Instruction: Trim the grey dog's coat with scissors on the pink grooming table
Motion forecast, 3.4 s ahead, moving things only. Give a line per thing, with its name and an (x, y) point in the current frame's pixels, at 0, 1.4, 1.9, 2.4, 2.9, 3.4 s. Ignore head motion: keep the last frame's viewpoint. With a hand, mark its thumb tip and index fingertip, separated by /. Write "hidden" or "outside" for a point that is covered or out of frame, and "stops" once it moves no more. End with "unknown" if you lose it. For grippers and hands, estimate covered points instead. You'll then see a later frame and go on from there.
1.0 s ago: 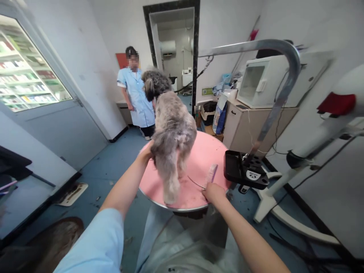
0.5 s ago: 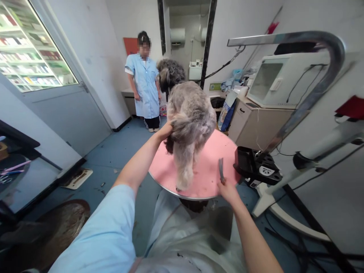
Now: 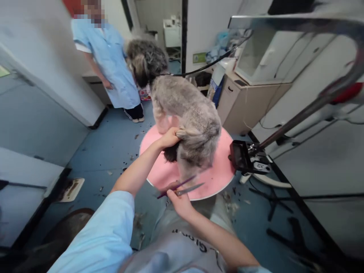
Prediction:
purple thinning scissors: (181, 188) (184, 168) (177, 163) (176, 168) (181, 166) (173, 165)
grey dog: (185, 114) (185, 100) stops
left hand: (185, 137)/(186, 140) (189, 129)/(184, 128) (185, 129)/(184, 130) stops
right hand: (168, 193)/(168, 195) (173, 158)/(174, 162) (168, 157)/(168, 157) (171, 155)/(170, 157) (174, 156)/(173, 159) (167, 156)/(168, 159)

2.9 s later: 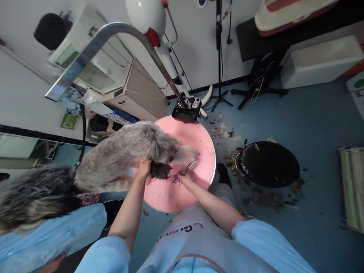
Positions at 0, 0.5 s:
purple thinning scissors: (187, 169) (184, 177)
right hand: (176, 175)/(179, 176) (175, 183)/(178, 182)

